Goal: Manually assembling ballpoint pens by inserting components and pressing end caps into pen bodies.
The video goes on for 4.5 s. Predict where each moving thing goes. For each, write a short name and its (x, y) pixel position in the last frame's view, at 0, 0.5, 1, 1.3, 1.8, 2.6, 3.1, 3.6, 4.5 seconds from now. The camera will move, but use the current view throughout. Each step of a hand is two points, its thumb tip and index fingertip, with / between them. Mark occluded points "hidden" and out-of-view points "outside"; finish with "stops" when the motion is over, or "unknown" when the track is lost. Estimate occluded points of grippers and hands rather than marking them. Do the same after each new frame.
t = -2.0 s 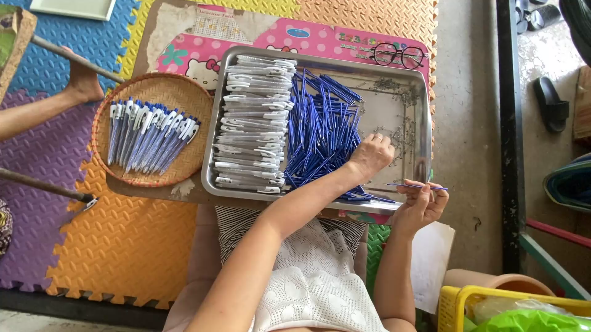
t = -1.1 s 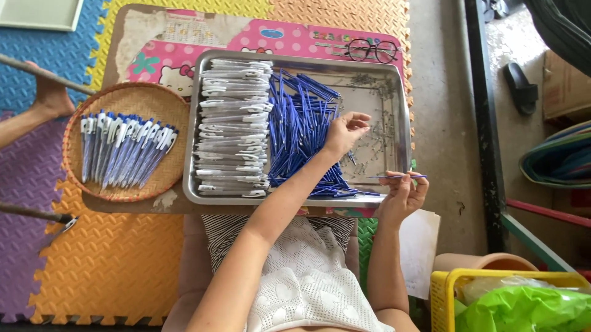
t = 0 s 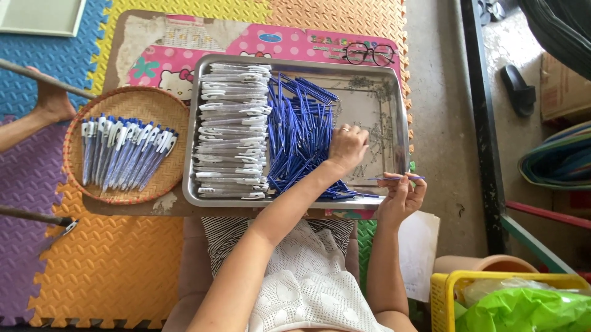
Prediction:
blue ink refill: (397, 178) (395, 177) (335, 180) (329, 179) (314, 184) (352, 168) (349, 170) (319, 180) hidden
clear pen barrel with white clip: hidden hidden hidden hidden hidden hidden (244, 185) (267, 197) (265, 197)
left hand: (366, 147)/(363, 144) (344, 164)/(346, 164) (290, 188)/(290, 180) (290, 190)/(292, 182) (298, 190)/(297, 185) (248, 179)/(249, 174) (259, 185)/(252, 177) (278, 197)/(281, 186) (271, 203)/(271, 191)
right hand: (407, 179)/(409, 176) (403, 178)/(406, 176) (340, 180)/(345, 177) (334, 179)/(337, 176) (323, 183)/(322, 183) (362, 169)/(360, 163) (360, 170)/(358, 164) (327, 180)/(326, 174) (281, 203)/(271, 181)

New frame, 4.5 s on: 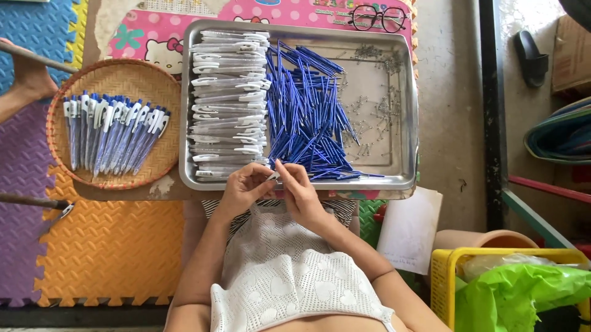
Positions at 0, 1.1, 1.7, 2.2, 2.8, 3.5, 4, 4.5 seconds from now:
clear pen barrel with white clip: (269, 179) (261, 174) (266, 180) (275, 192) (279, 200) (299, 187) stops
blue pen end cap: hidden (305, 185) (293, 166) (301, 174) (297, 182) (315, 166) hidden hidden
left hand: (275, 185)/(275, 173) (273, 179)/(269, 162) (273, 186)/(276, 169) (282, 201)/(288, 181) (285, 210)/(290, 187) (292, 214)/(298, 189) (295, 217)/(301, 192) (296, 218)/(302, 193)
right hand: (286, 185)/(275, 162) (290, 185)/(287, 176) (309, 162)/(298, 158) (309, 172)/(299, 154) (304, 181)/(284, 160) (322, 160)/(311, 151) (317, 167)/(307, 160) (319, 175)/(304, 167)

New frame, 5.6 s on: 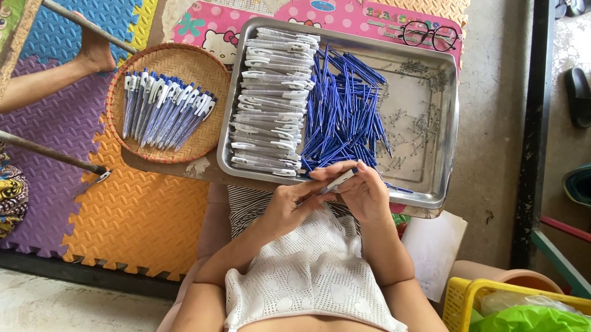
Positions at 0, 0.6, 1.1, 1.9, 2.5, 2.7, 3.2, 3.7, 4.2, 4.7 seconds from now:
clear pen barrel with white clip: (334, 183) (334, 178) (340, 183) (155, 119) (140, 103) hidden hidden hidden hidden hidden
blue ink refill: hidden hidden hidden hidden hidden hidden hidden hidden (336, 157) (368, 172)
left hand: (325, 197)/(334, 181) (322, 199)/(329, 183) (327, 200)/(335, 185) (172, 126)/(171, 119) (147, 108)/(140, 100) (180, 103)/(177, 92) (322, 143)/(316, 133) (323, 143)/(321, 140) (340, 158)/(342, 155) (355, 174)/(358, 174)
right hand: (365, 164)/(329, 166) (316, 187)/(343, 149) (334, 191)/(355, 156) (380, 165)/(374, 157) (376, 165)/(370, 157) (377, 166)/(371, 158) (375, 168)/(369, 159) (370, 167)/(365, 158) (358, 169)/(360, 156) (377, 170)/(374, 167)

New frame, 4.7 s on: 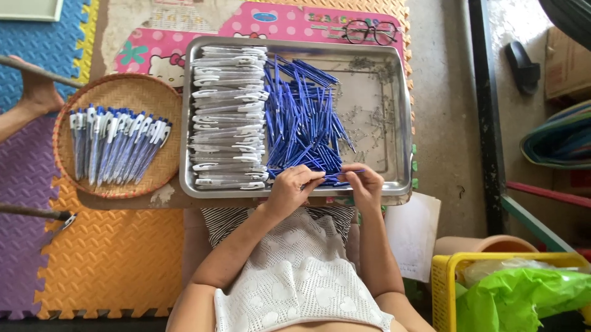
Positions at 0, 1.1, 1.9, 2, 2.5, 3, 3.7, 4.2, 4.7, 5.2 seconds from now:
blue ink refill: (335, 174) (391, 178) (354, 177) (335, 188) (312, 197) (303, 201) (363, 161) (364, 163) (354, 170) (334, 188)
clear pen barrel with white clip: hidden hidden hidden hidden hidden hidden hidden hidden (257, 208) (268, 205)
left hand: (323, 179)/(326, 178) (362, 125)/(363, 129) (273, 191)/(269, 185) (271, 193)/(269, 185) (275, 203)/(274, 198) (285, 207)/(282, 199) (255, 176)/(257, 168) (246, 166)/(247, 162) (260, 196)/(261, 184) (276, 203)/(276, 195)
right hand: (344, 171)/(342, 169) (406, 162)/(399, 167) (366, 176)/(355, 176) (349, 189)/(336, 190) (334, 197)/(322, 194) (320, 203)/(310, 198) (379, 164)/(372, 157) (378, 166)/(373, 157) (370, 169)/(362, 164) (347, 187)/(339, 184)

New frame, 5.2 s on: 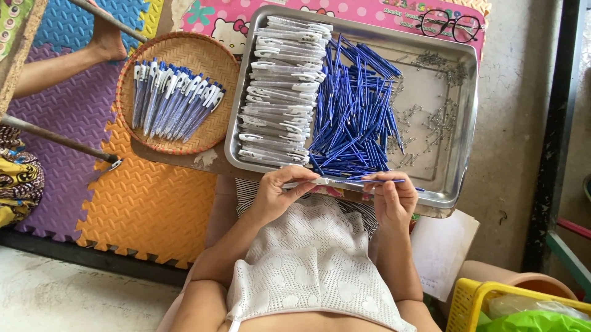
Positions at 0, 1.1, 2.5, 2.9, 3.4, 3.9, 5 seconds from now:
clear pen barrel with white clip: (306, 184) (325, 189) (310, 169) (307, 172) (303, 169) (310, 181) (316, 197)
blue pen end cap: hidden hidden hidden hidden hidden (332, 182) (352, 182)
left hand: (314, 184)/(316, 176) (323, 201)/(336, 181) (308, 176)/(313, 160) (309, 178)/(313, 161) (303, 176)/(308, 158) (314, 185)/(316, 167) (318, 207)/(325, 192)
right hand: (390, 183)/(380, 178) (346, 169)/(356, 146) (358, 147)/(354, 143) (345, 146)/(341, 148) (338, 173)/(336, 166) (334, 185)/(331, 176) (372, 182)/(363, 170)

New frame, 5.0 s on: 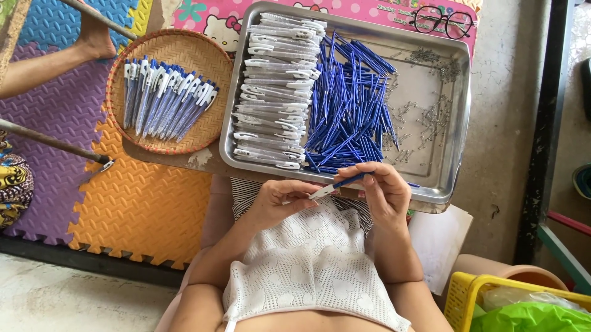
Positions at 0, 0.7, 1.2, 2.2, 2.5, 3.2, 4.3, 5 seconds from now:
clear pen barrel with white clip: (314, 196) (320, 189) (325, 183) (336, 180) (337, 180) (331, 170) (331, 170) (339, 169)
blue pen end cap: (350, 180) (343, 173) (343, 168) hidden hidden hidden hidden hidden
left hand: (316, 206)/(323, 190) (318, 201)/(323, 184) (326, 194)/(330, 178) (324, 203)/(332, 184) (324, 203)/(332, 184) (325, 190)/(323, 176) (321, 185)/(323, 173) (325, 186)/(328, 175)
right hand: (370, 179)/(361, 167) (350, 170)/(337, 161) (349, 166)/(336, 158) (351, 159)/(345, 152) (352, 159)/(344, 154) (322, 179)/(344, 140) (352, 154)/(325, 158) (325, 175)/(351, 140)

